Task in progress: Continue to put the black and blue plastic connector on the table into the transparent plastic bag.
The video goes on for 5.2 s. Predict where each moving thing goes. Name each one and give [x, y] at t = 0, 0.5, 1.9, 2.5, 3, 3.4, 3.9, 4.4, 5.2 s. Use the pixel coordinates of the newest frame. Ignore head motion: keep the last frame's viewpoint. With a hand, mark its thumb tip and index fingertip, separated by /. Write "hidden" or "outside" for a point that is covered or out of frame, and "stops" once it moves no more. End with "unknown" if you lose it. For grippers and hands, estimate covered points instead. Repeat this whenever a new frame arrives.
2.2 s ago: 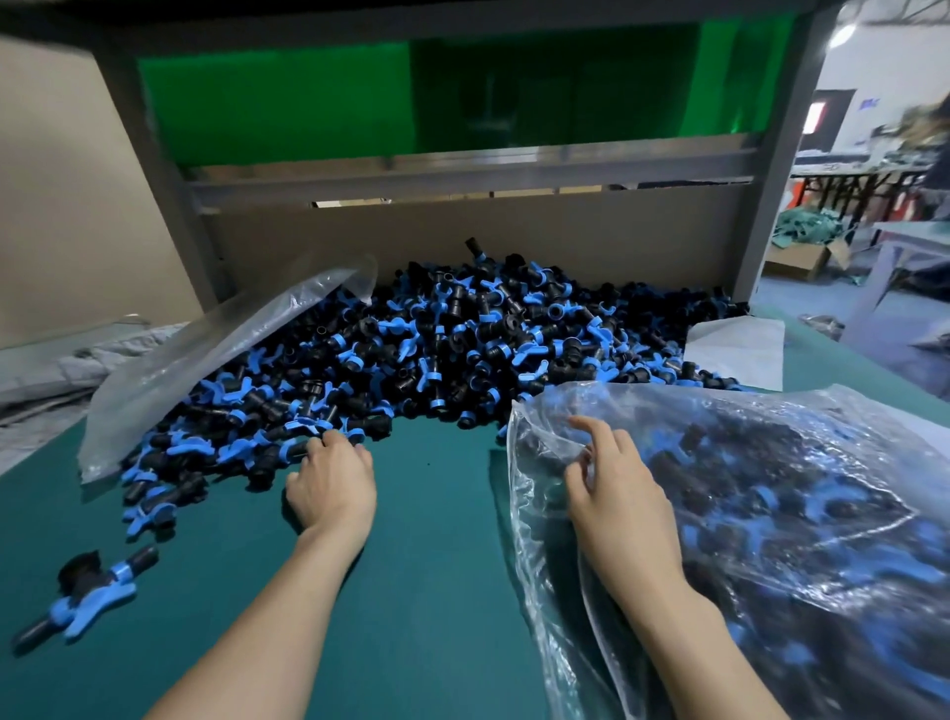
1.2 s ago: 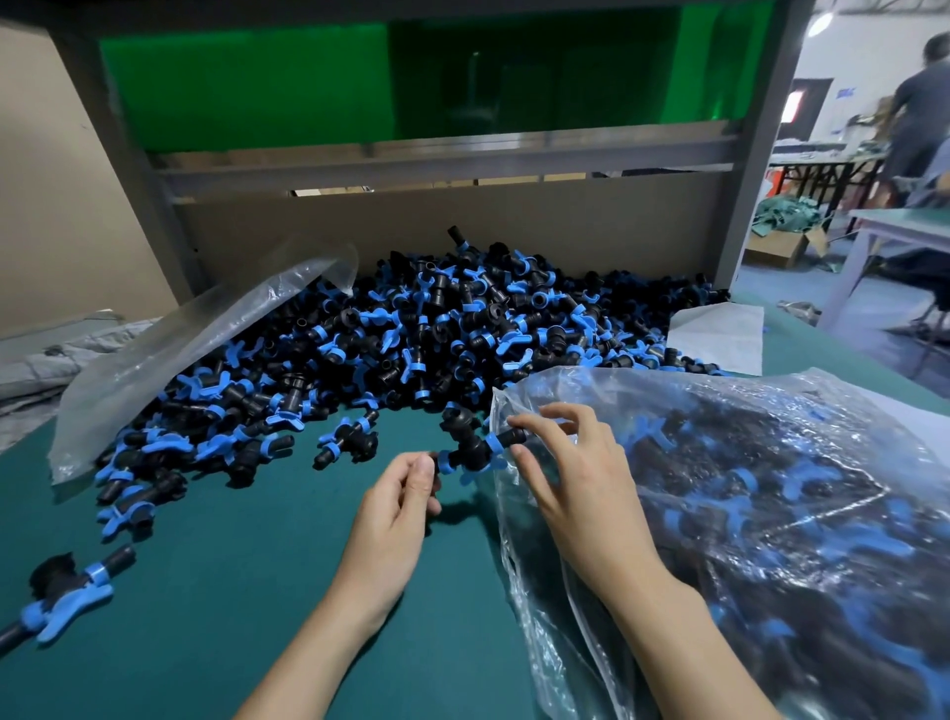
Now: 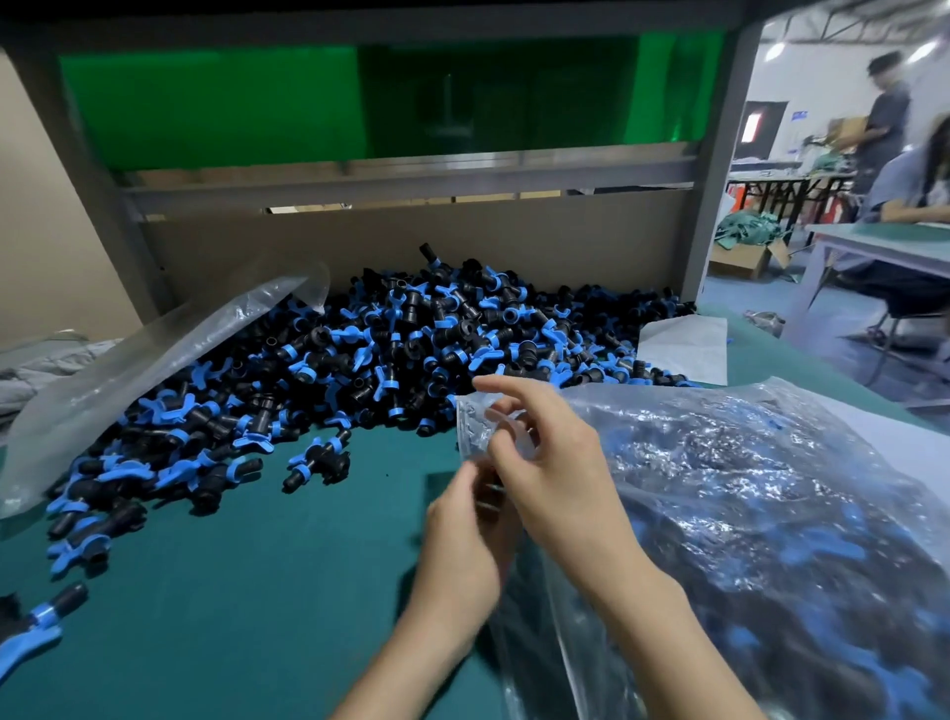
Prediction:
transparent plastic bag of connectors: [727, 542] [698, 519] [689, 518] [686, 518] [687, 519] [696, 524] [728, 530] [721, 522] [688, 519]
black and blue plastic connector: [319, 462] [319, 462] [406, 465] [406, 467] [410, 475] [415, 479] hidden hidden hidden
left hand: [512, 478]/[531, 469] [454, 457]/[456, 452] [364, 486]/[390, 474] [364, 483]/[388, 472] [370, 484]/[389, 471] [377, 485]/[393, 471] [477, 481]/[481, 465] [466, 478]/[476, 473] [422, 412]/[404, 386]
right hand: [504, 434]/[472, 383] [523, 437]/[496, 401] [471, 462]/[470, 449] [469, 471]/[468, 457] [470, 475]/[467, 456] [518, 463]/[481, 428] [509, 424]/[464, 395] [532, 433]/[499, 416] [549, 442]/[519, 429]

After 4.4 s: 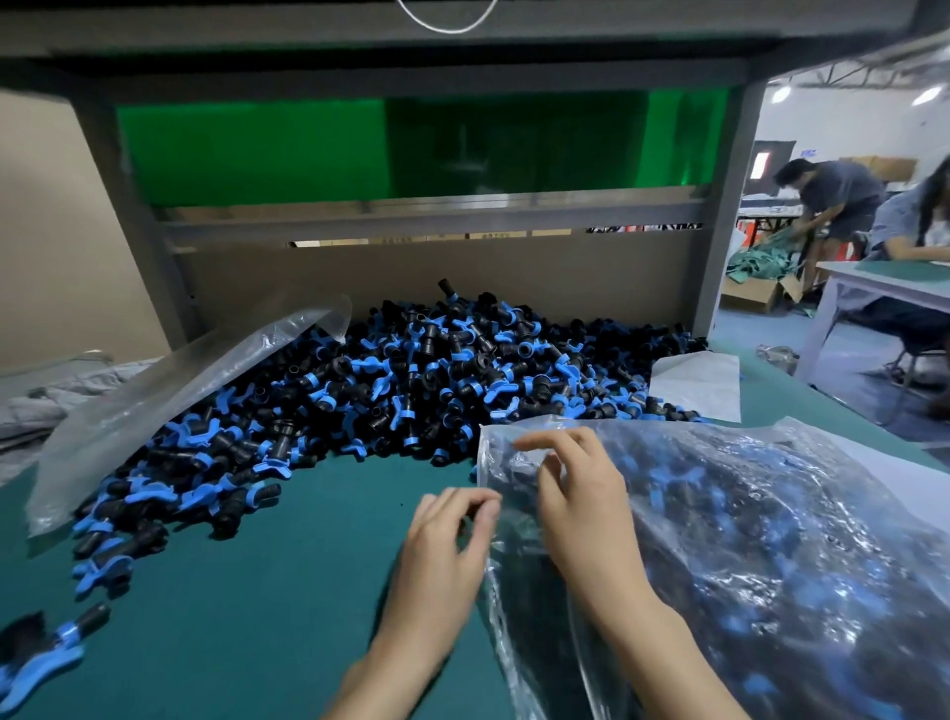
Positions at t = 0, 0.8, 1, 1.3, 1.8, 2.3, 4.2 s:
transparent plastic bag of connectors: [735, 564] [702, 561] [706, 557] [705, 552] [702, 557] [710, 560] [723, 564]
black and blue plastic connector: hidden hidden hidden [404, 449] [417, 468] [452, 479] hidden
left hand: [480, 511]/[490, 506] [437, 443]/[420, 416] [432, 437]/[424, 430] [415, 444]/[417, 453] [398, 479]/[414, 479] [441, 498]/[455, 485] [477, 517]/[479, 524]
right hand: [546, 468]/[514, 450] [562, 477]/[533, 464] [562, 478]/[533, 464] [560, 478]/[532, 466] [547, 480]/[522, 471] [501, 480]/[497, 467] [530, 451]/[501, 431]

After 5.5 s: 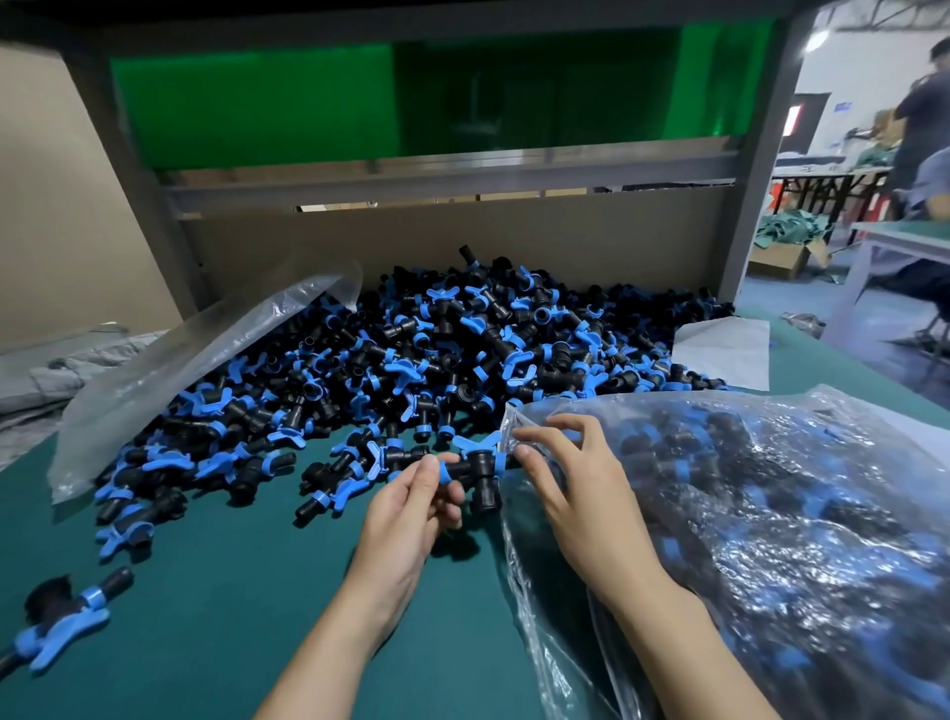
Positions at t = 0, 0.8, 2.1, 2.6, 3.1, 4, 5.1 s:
transparent plastic bag of connectors: [745, 546] [748, 550] [781, 558] [797, 567] [765, 554] [747, 547] [749, 549]
black and blue plastic connector: [478, 469] [482, 473] [507, 476] hidden hidden hidden hidden
left hand: [434, 461]/[461, 462] [439, 457]/[444, 484] [463, 465]/[470, 478] unknown
right hand: [522, 447]/[513, 436] [535, 443]/[527, 471] [560, 416]/[531, 391] [543, 401]/[510, 382] [557, 413]/[528, 387] [565, 441]/[541, 422] [520, 453]/[512, 454]

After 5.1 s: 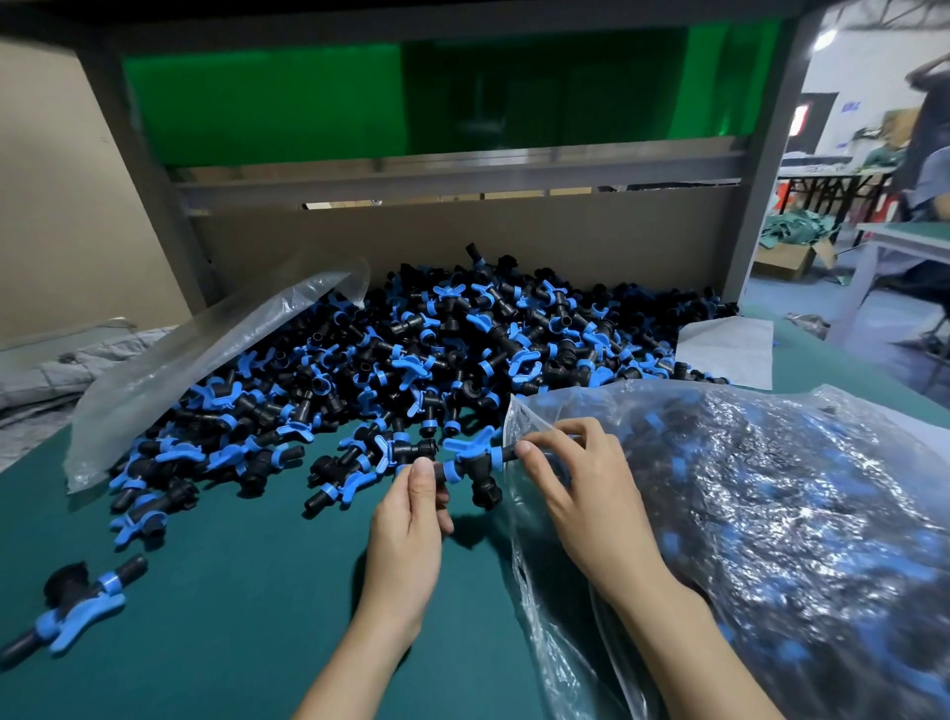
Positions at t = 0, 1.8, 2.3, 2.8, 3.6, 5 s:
transparent plastic bag of connectors: [750, 542] [789, 556] [805, 555] [746, 543] [743, 538] [735, 535]
black and blue plastic connector: [407, 453] [407, 453] [407, 453] [407, 453] [440, 455] [473, 478]
left hand: [421, 462]/[449, 491] [591, 483]/[612, 497] unknown
right hand: [525, 447]/[518, 448] [561, 396]/[525, 360] [560, 378]/[523, 349] [547, 437]/[530, 398] [541, 467]/[525, 439] [506, 478]/[503, 468]

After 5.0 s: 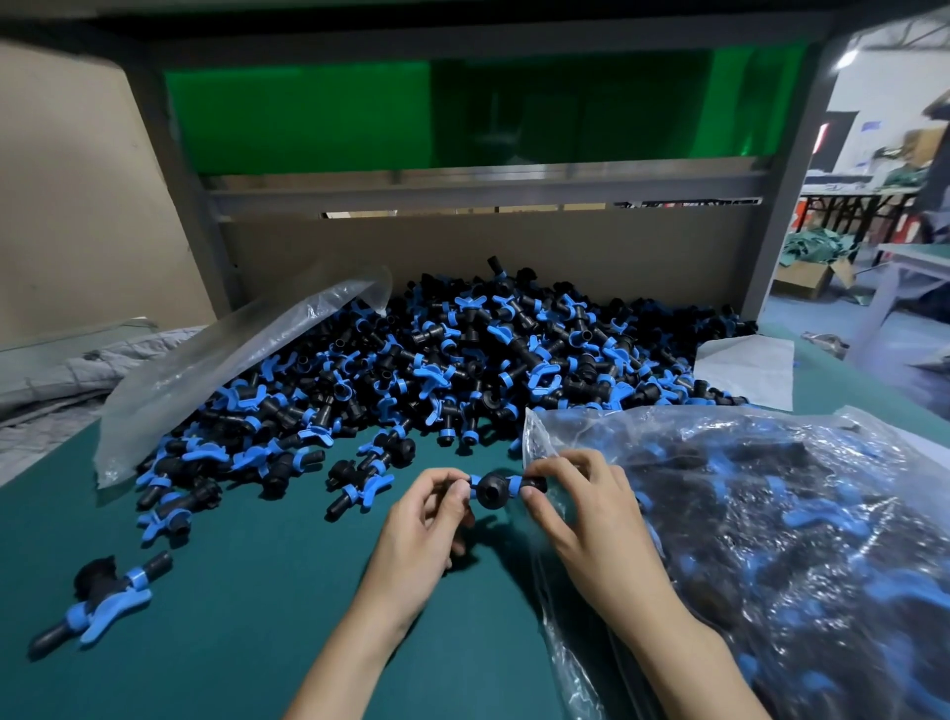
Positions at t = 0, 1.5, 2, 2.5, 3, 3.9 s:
transparent plastic bag of connectors: [760, 557] [761, 565] [771, 565] [825, 569] [752, 549] [741, 545]
black and blue plastic connector: [358, 485] [358, 485] [358, 485] [358, 485] [358, 485] [479, 478]
left hand: [465, 485]/[474, 485] [447, 487]/[459, 470] [436, 479]/[451, 483] unknown
right hand: [527, 491]/[524, 480] [527, 498]/[529, 488] [580, 485]/[538, 443] [577, 406]/[531, 382] [560, 436]/[532, 405] [522, 465]/[514, 458]

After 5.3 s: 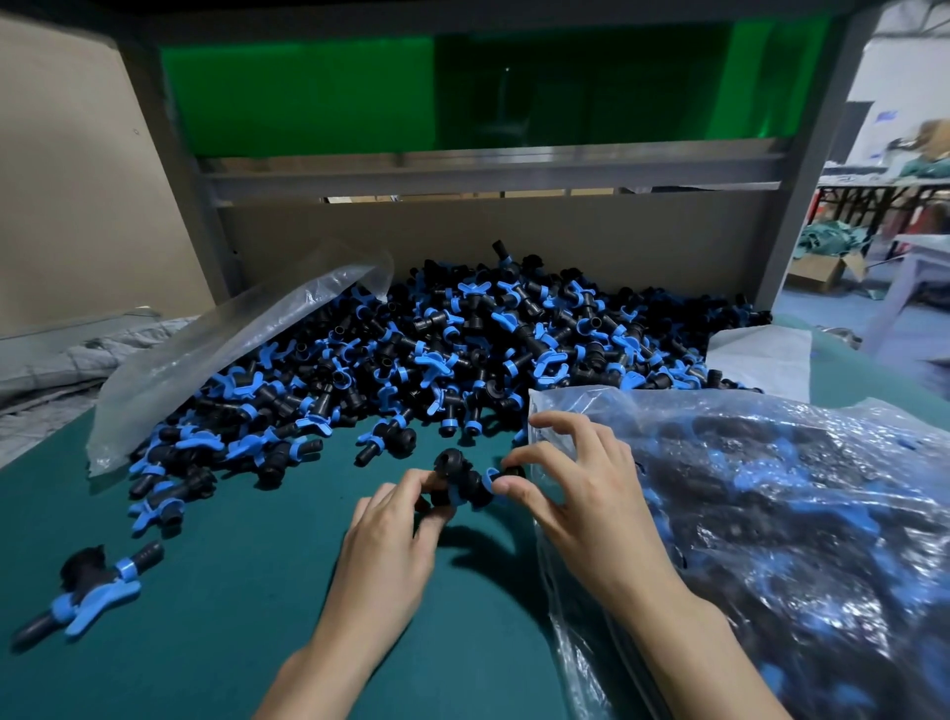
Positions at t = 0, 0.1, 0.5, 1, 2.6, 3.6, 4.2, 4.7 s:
black and blue plastic connector: [387, 439] [387, 439] [387, 439] [387, 439] [387, 439] [468, 460] [482, 467] [477, 468]
left hand: [443, 508]/[443, 493] [439, 507]/[446, 486] [435, 501]/[447, 480] [430, 500]/[437, 483] [500, 451]/[524, 437] [418, 469]/[434, 468] [428, 473]/[443, 471] [423, 468]/[437, 487]
right hand: [500, 479]/[508, 467] [500, 481]/[510, 462] [507, 475]/[515, 458] [513, 482]/[517, 460] [579, 426]/[545, 403] [526, 459]/[524, 435] [528, 467]/[527, 450] [532, 458]/[526, 455]

